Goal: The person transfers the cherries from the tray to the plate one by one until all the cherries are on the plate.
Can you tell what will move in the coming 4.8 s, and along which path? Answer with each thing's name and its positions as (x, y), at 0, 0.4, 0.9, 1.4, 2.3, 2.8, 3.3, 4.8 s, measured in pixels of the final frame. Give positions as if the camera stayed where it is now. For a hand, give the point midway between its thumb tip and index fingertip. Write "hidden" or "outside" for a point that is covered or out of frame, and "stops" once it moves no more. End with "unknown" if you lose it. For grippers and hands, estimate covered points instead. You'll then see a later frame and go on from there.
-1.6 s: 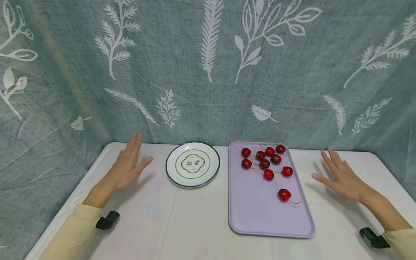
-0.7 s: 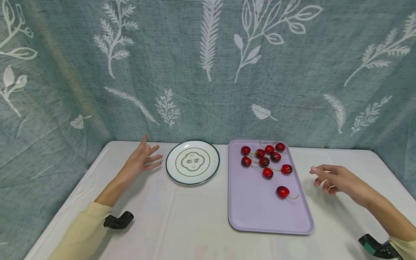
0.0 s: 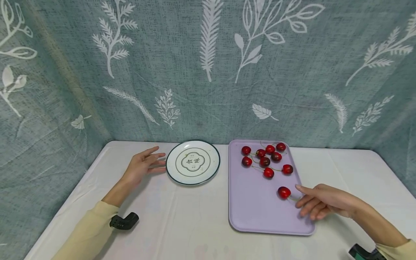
red cherry: (283, 192) (283, 192) (289, 189) (286, 183) (265, 155) (241, 145) (217, 132) (189, 149)
left hand: (152, 150) (154, 151) (155, 151) (158, 154) (160, 158) stops
right hand: (285, 196) (281, 194) (278, 198) (277, 194) (254, 166) (232, 155) (209, 145) (187, 153)

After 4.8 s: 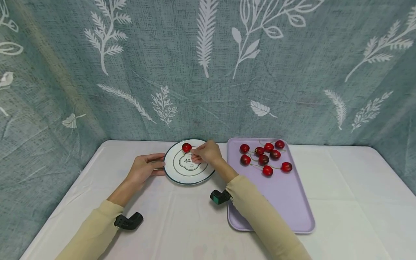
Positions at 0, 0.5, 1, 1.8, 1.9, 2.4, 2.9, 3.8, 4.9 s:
red cherry: (275, 155) (275, 155) (275, 155) (275, 155) (275, 155) (275, 155) (275, 164) (272, 142) (240, 129)
right hand: (185, 152) (191, 147) (212, 135) (266, 134) (271, 136) (275, 146) (272, 157) (268, 143) (237, 137)

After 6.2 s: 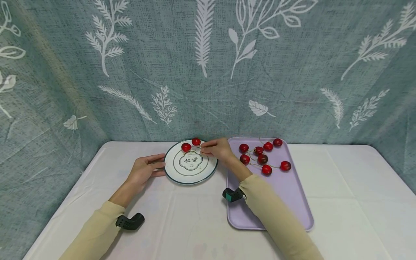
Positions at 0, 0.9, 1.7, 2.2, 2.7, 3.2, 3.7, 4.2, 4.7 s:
right hand: (194, 147) (191, 149) (209, 138) (231, 142) (253, 131) (249, 135) (249, 137) (249, 135) (253, 132)

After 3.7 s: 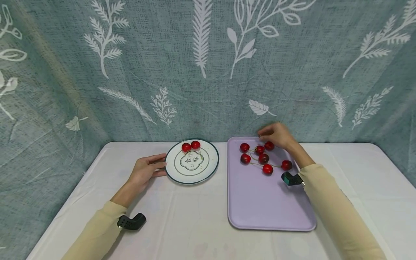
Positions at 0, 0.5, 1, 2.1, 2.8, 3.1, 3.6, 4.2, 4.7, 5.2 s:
red cherry: (269, 146) (269, 145) (270, 143) (226, 144) (189, 151) (183, 153) (180, 152) (177, 154) stops
right hand: (250, 136) (250, 134) (254, 131) (221, 132) (190, 150) (185, 156) (182, 156) (181, 156) (185, 149) (207, 144)

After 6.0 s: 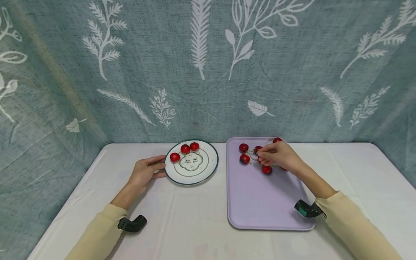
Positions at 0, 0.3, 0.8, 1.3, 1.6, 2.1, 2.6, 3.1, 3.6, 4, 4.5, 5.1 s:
red cherry: (266, 170) (266, 170) (271, 176) (273, 178) (263, 187) (248, 176) (238, 150) (225, 142) (209, 143) (207, 137) (203, 142) (201, 147)
right hand: (248, 154) (246, 158) (247, 166) (251, 170) (250, 175) (242, 169) (236, 153) (221, 150) (205, 152) (202, 145) (197, 147) (195, 153)

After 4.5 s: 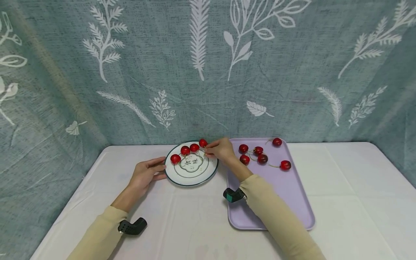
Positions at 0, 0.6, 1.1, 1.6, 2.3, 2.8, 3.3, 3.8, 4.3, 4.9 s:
red cherry: (285, 165) (285, 165) (285, 165) (285, 165) (285, 165) (284, 164) (285, 155) (278, 149) (277, 151) (272, 142)
right hand: (197, 148) (195, 154) (198, 150) (210, 148) (253, 168) (267, 173) (271, 164) (269, 160) (273, 157) (269, 145)

